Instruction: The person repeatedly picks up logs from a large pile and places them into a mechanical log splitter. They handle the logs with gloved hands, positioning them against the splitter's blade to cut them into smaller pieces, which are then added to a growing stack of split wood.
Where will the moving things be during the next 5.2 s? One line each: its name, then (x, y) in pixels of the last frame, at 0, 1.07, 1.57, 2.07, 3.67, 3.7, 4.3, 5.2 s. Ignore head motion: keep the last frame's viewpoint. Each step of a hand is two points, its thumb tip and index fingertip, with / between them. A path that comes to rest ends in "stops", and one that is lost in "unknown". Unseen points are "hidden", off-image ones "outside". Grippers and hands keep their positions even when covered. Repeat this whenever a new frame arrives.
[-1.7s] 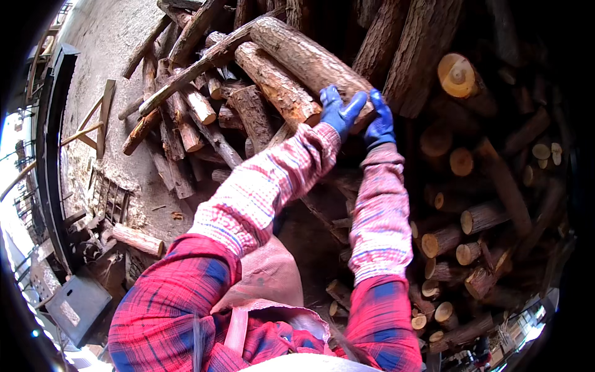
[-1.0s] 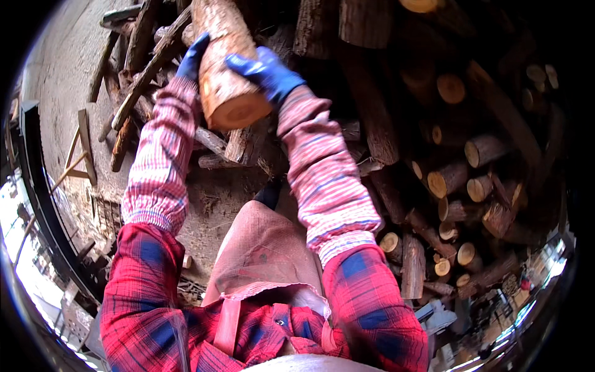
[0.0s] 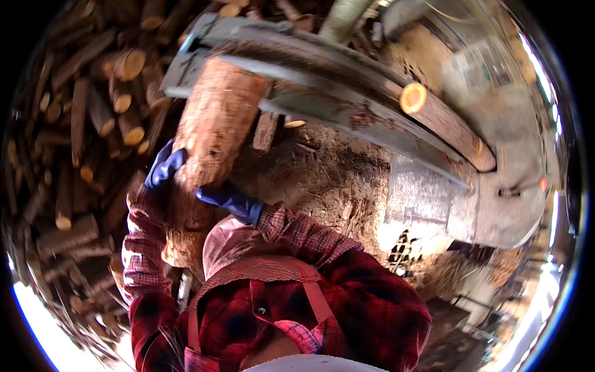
thick reddish-brown log: (209, 153) (382, 94) (395, 103) (395, 103) (395, 103) (395, 103) (395, 103) hidden
pale log with a branch stub: hidden hidden hidden hidden (146, 256) (155, 257) (205, 169) (433, 95)
left hand: (178, 152)/(190, 135) (403, 87)/(401, 72) (361, 69)/(356, 52) (298, 208)/(277, 200) (155, 263)/(161, 253) (154, 267)/(159, 252) (235, 212)/(193, 193) (438, 124)/(423, 104)
right hand: (199, 192)/(198, 174) (488, 82)/(481, 74) (480, 81)/(481, 76) outside (147, 255)/(154, 254) (153, 256)/(161, 254) (233, 134)/(220, 134) (419, 97)/(422, 65)

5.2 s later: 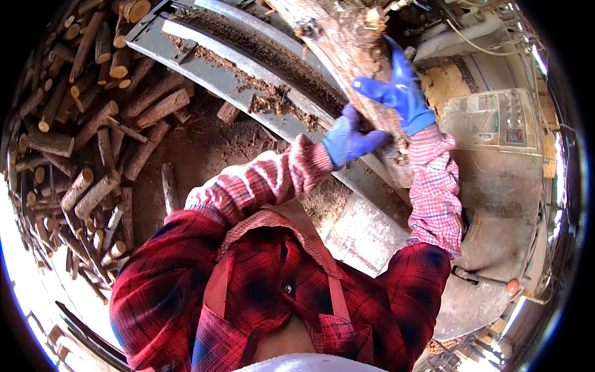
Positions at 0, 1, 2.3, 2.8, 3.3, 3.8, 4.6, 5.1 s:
pale log with a branch stub: (358, 70) (338, 107) (338, 107) (338, 107) (338, 107) hidden hidden hidden
thick log with stringy bark: hidden hidden (113, 181) (121, 195) (150, 131) (361, 95) hidden hidden
slim log with flaky gray-brown bark: (170, 189) hidden (169, 202) (173, 195) (173, 195) (173, 195) (173, 195) (178, 195)
left hand: (386, 137)/(374, 102) (200, 175)/(207, 161) (144, 198)/(146, 196) (125, 199)/(119, 200) (143, 141)/(152, 130) (344, 152)/(341, 117) (180, 230)/(183, 229) (185, 231)/(192, 229)
right hand: (357, 82)/(382, 38) (163, 164)/(158, 137) (113, 188)/(102, 180) (124, 199)/(131, 193) (142, 131)/(154, 101) (374, 107)/(389, 64) (168, 187)/(168, 174) (173, 171)/(175, 167)

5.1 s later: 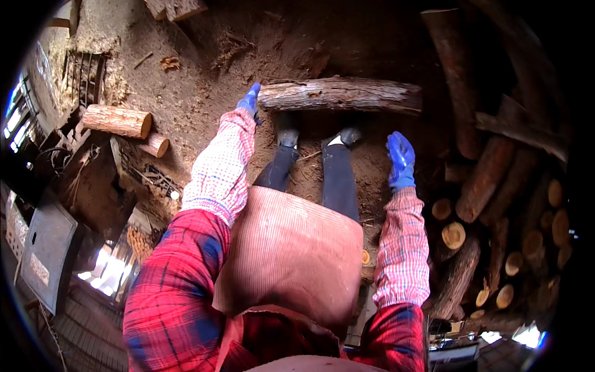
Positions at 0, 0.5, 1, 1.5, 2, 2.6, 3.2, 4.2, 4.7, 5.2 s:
slim log with flaky gray-brown bark: (339, 96) (358, 137) outside outside (332, 370) hidden hidden hidden (255, 371) (255, 371)
slim gray-brown log: (522, 39) (522, 39) (522, 39) (522, 39) (522, 39) (522, 39) (513, 32) hidden outside outside
left hand: (258, 83)/(261, 92) (309, 170)/(284, 141) (395, 371)/(401, 357) outside (307, 327)/(313, 304) (315, 253)/(306, 173) outside unknown
right hand: (391, 137)/(395, 131) (364, 134)/(344, 124) outside/(353, 347) outside (333, 364)/(343, 370) (414, 322)/(452, 293) (499, 51)/(487, 58) (513, 303)/(517, 272) outside outside/(205, 365)

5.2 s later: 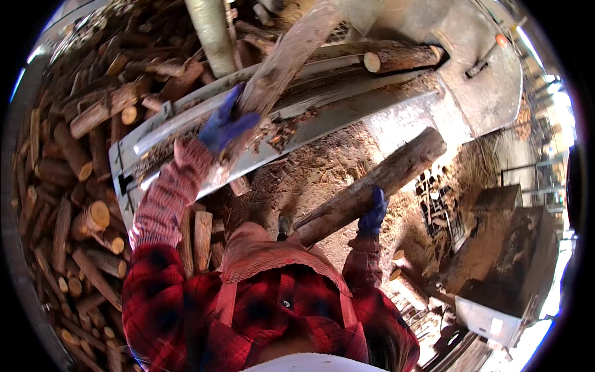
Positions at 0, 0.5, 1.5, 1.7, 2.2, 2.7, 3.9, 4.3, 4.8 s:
slim gray knotty log: (272, 82) (359, 61) (389, 49) (389, 49) (389, 49) hidden hidden hidden hidden
slim gray-brown log: (372, 188) (385, 179) (303, 74) (287, 74) (202, 20) (264, 43) hidden hidden hidden
long reddish-brown log: hidden hidden hidden hidden hidden hidden (185, 246) (187, 241) (196, 222)
left hand: (259, 118)/(246, 84) (322, 76)/(329, 58) (298, 113)/(306, 108) (278, 116)/(282, 104) (205, 63)/(204, 28) (283, 73)/(280, 58) (200, 244)/(200, 250) (191, 253)/(193, 250) (209, 225)/(218, 219)
right hand: (380, 193)/(381, 184) (388, 193)/(386, 184) (322, 67)/(318, 65) (311, 83)/(304, 79) (214, 67)/(242, 41) (249, 111)/(250, 97) (229, 208)/(230, 207) (235, 196)/(242, 194) (206, 221)/(216, 214)

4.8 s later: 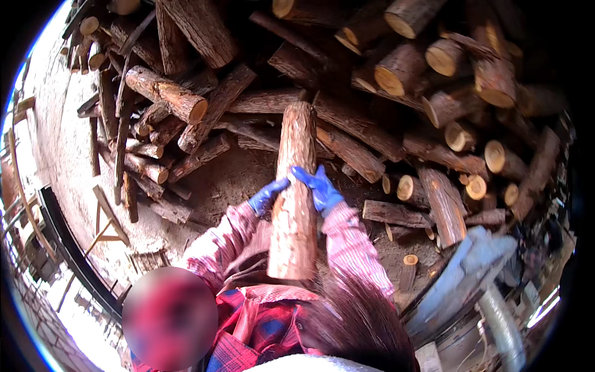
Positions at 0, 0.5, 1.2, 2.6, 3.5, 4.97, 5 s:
long reddish-brown log: (296, 191) (411, 330) (414, 368) hidden hidden hidden hidden
rough brown log: (358, 126) (358, 126) (358, 126) (371, 152) (446, 339) hidden hidden
log with orange peeling bark: (165, 93) (165, 93) (165, 93) (165, 93) (165, 93) (184, 94) (184, 95)
left hand: (288, 180)/(297, 183) (395, 316)/(403, 309) (341, 288)/(338, 262) (360, 161)/(360, 146) outside/(444, 359) (166, 100)/(183, 90) (165, 103)/(183, 87)
right hand: (299, 168)/(311, 163) (402, 369)/(444, 327) (406, 356)/(427, 346) (386, 165)/(372, 154) (420, 366)/(448, 355) (299, 223)/(308, 209) (299, 221)/(308, 208)

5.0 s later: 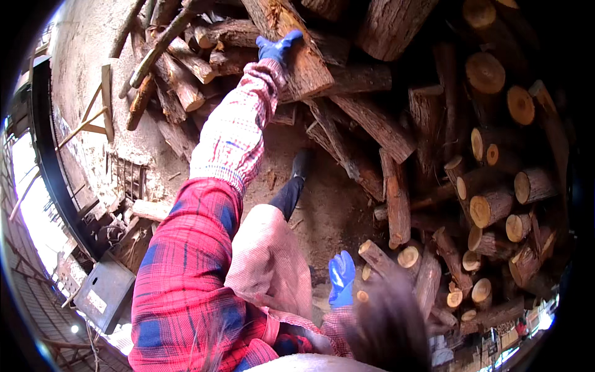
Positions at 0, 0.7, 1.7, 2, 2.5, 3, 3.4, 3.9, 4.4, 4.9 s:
log with orange peeling bark: (290, 43) (317, 299) outside outside hidden hidden hidden hidden outside outside
pinkish-brown bark log: (349, 80) (349, 80) (349, 80) (349, 80) (349, 80) (309, 88) (300, 93) (340, 198) (355, 347) (377, 371)
left hand: (259, 35)/(293, 32) (309, 312)/(313, 287) (328, 369)/(347, 358) (308, 335)/(312, 312) (294, 206)/(287, 189) (245, 78)/(261, 84) (248, 100)/(255, 91) (292, 209)/(299, 200) (352, 357)/(358, 349) outside/(365, 368)
right hand: (332, 265)/(344, 253) (347, 290)/(326, 266) outside outside (322, 301)/(342, 282) (323, 187)/(328, 178) (313, 96)/(311, 102) (362, 209)/(340, 201) outside/(362, 358) outside

